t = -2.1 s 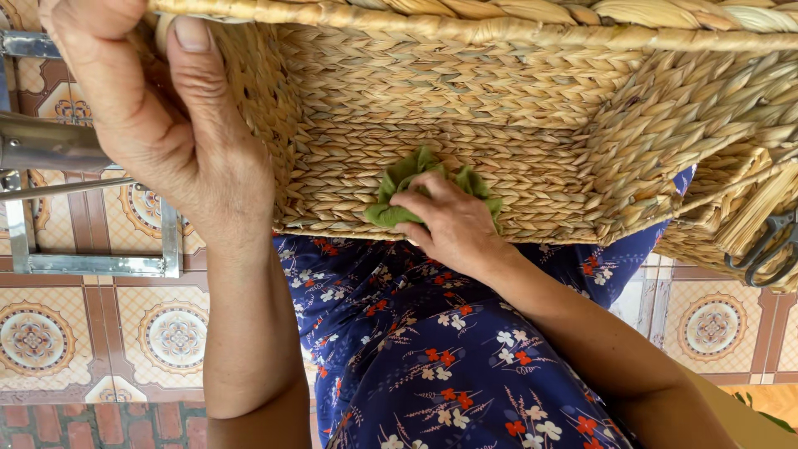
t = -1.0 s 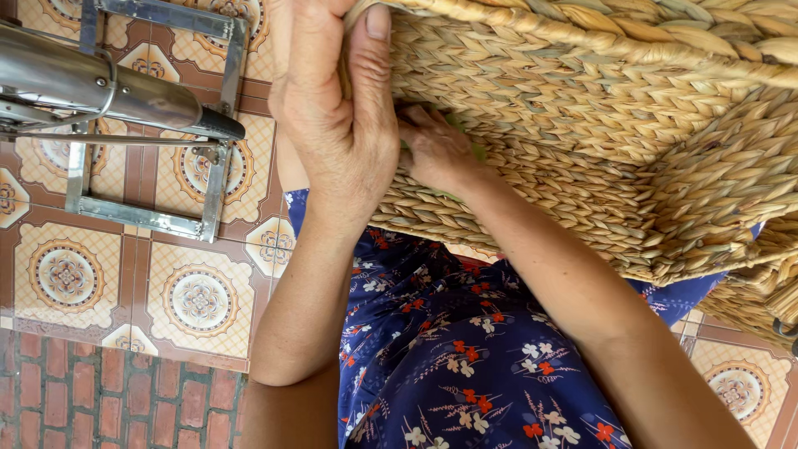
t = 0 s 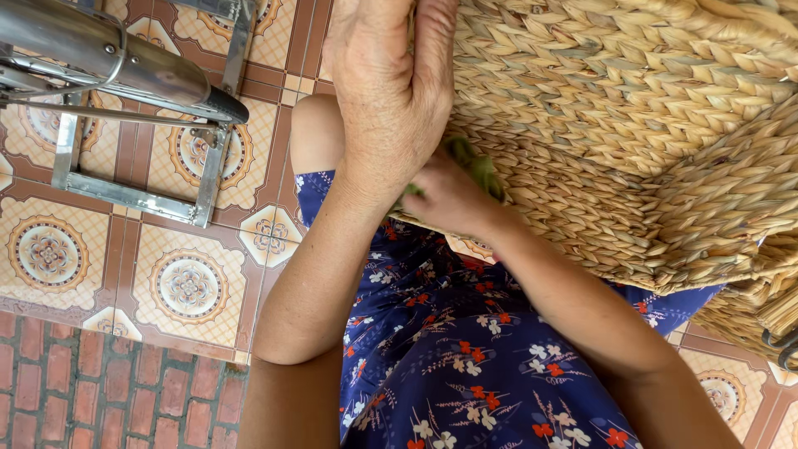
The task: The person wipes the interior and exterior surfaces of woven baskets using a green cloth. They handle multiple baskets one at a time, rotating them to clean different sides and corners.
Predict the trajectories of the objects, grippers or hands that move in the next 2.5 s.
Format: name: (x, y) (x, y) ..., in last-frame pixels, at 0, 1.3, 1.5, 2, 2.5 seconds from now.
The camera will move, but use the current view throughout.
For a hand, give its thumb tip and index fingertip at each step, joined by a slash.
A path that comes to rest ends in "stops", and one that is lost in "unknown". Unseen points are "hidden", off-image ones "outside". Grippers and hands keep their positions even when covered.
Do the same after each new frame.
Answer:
green cloth: (464, 168) (528, 156) (611, 199) (502, 182) (742, 178)
rectangular woven basket: (586, 125) (631, 111) (639, 108) (646, 101) (659, 114)
right hand: (412, 189)/(392, 165) (547, 175)/(529, 155) (630, 200)/(630, 174) (505, 197)/(508, 175) (730, 188)/(774, 129)

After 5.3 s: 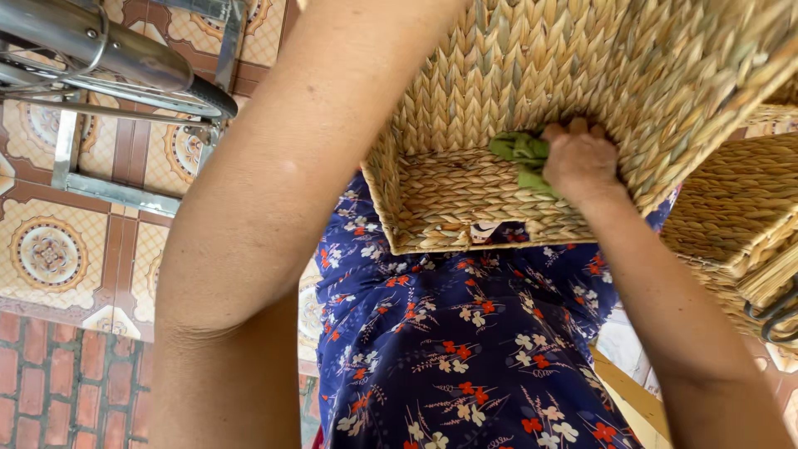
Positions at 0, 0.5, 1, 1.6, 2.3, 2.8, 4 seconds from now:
green cloth: (526, 160) (517, 183) (514, 185) (442, 184) (412, 190) (451, 199) (518, 178)
rectangular woven basket: hidden hidden hidden (528, 106) (538, 100) (532, 107) (544, 97)
right hand: (553, 160)/(548, 148) (541, 188)/(537, 165) (538, 189)/(533, 165) (460, 191)/(436, 170) (436, 216)/(417, 192) (475, 211)/(460, 188) (536, 174)/(512, 154)

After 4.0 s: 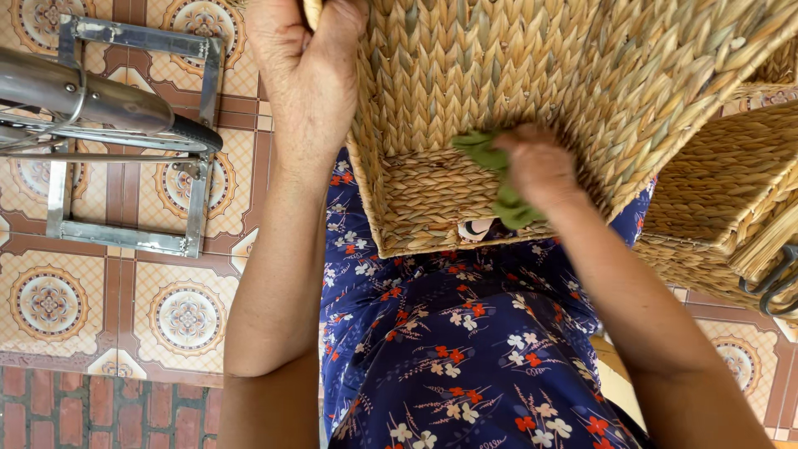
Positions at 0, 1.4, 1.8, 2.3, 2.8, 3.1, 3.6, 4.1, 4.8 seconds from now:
green cloth: (501, 172) (459, 175) (519, 161) (458, 184) (492, 177) (411, 191) (589, 187) (621, 160) (603, 138)
rectangular woven basket: (511, 94) (524, 96) (521, 95) (523, 99) (510, 96) (528, 91) (515, 62) (511, 30) (490, 48)
left hand: outside/(353, 16) (360, 10)/outside (353, 10)/outside outside outside/(353, 12) outside outside outside (438, 102)/(418, 62)
right hand: (518, 167)/(492, 149) (452, 173)/(438, 166) (539, 167)/(533, 154) (475, 205)/(466, 180) (491, 196)/(490, 170) (408, 204)/(394, 185) (611, 192)/(617, 157) (609, 143)/(627, 121) (596, 122)/(617, 105)

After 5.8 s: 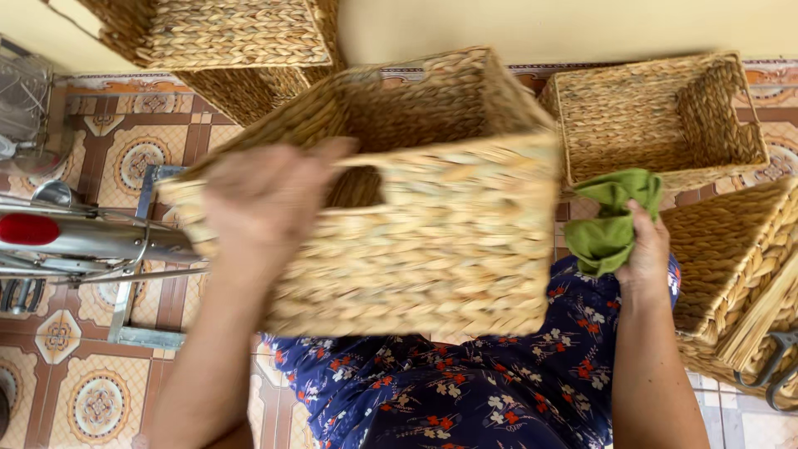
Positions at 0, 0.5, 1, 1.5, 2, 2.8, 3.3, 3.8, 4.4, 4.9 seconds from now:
green cloth: (608, 221) (491, 249) (512, 253) (491, 303) (490, 271) (497, 286) (502, 287) (512, 286) (535, 230) (539, 201)
rectangular woven basket: (387, 193) (297, 215) (305, 201) (413, 114) (501, 54) (443, 53) (454, 71) (455, 82) stops
rectangular woven basket: hidden (471, 214) (480, 232) (488, 239) (473, 241) (474, 240) (486, 239) (494, 242) (469, 237) (460, 226)
rectangular woven basket: (651, 125) (651, 125) (651, 125) (651, 125) (651, 125) (651, 125) (651, 125) (651, 125) (651, 125) (622, 116)
left hand: (316, 162)/(332, 153) (128, 237)/(121, 228) (157, 195)/(162, 186) (282, 15)/(299, 26) outside (448, 9)/(438, 6) (457, 68)/(445, 66) (480, 142)/(472, 136) (474, 264)/(467, 248) (475, 248)/(470, 248)
right hand: (629, 204)/(627, 193) (484, 244)/(488, 215) (499, 252)/(499, 230) (478, 299)/(480, 294) (485, 266)/(487, 249) (490, 278)/(490, 266) (496, 279)/(493, 261) (503, 276)/(503, 258) (527, 216)/(525, 204) (542, 190)/(565, 170)

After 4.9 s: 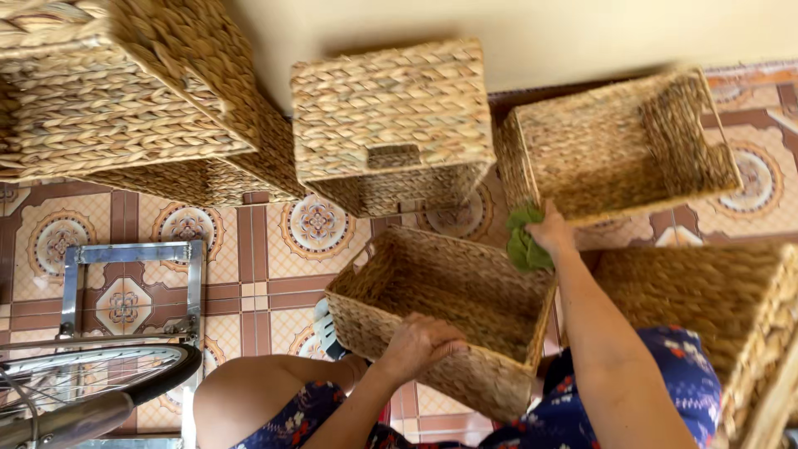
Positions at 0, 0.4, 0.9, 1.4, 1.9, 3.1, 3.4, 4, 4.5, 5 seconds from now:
green cloth: (527, 237) (533, 249) (760, 201) outside (637, 342) (551, 317) (574, 361) (634, 433) outside outside
rectangular woven basket: (443, 318) (435, 314) (383, 338) (125, 390) outside hidden hidden hidden hidden hidden
rectangular woven basket: (617, 150) (617, 168) (653, 144) (683, 166) (536, 411) (280, 370) (382, 354) (371, 435) outside outside
left hand: (464, 349)/(459, 342) (452, 337)/(447, 333) (336, 348)/(337, 340) outside outside outside outside/(484, 429) outside outside outside
right hand: (529, 226)/(552, 196) (544, 231)/(558, 216) (748, 174)/(747, 160) (757, 216)/(745, 182) (592, 318)/(570, 278) (555, 256)/(546, 241) (611, 301)/(602, 271) (629, 404)/(650, 371) (681, 423)/(710, 395) outside

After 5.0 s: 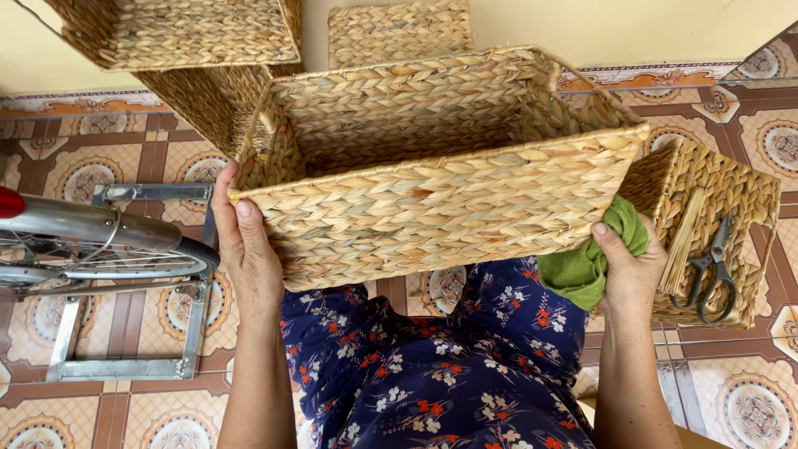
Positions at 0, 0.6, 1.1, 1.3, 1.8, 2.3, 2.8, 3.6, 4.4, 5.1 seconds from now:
green cloth: (591, 258) (632, 208) (543, 179) (592, 183) (546, 193) (471, 211) (434, 193) (553, 196) (403, 237) (588, 222)
rectangular woven basket: (430, 168) (441, 171) (436, 167) (434, 167) (433, 164) (440, 164) (412, 154) (414, 161) (440, 164) (463, 153)
left hand: (242, 202)/(231, 166) (339, 187)/(329, 159) (370, 175)/(341, 187) (371, 175)/(343, 188) (362, 173)/(338, 185) (359, 173)/(353, 167) (243, 178)/(273, 180) (281, 181)/(284, 185) (339, 177)/(296, 196) (359, 182)/(322, 189)
right hand: (599, 226)/(615, 211) (630, 229)/(657, 178) (533, 193)/(531, 171) (578, 185)/(584, 167) (539, 199)/(538, 179) (466, 214)/(467, 194) (424, 208)/(420, 186) (560, 201)/(562, 170) (403, 263)/(396, 247) (578, 224)/(591, 207)

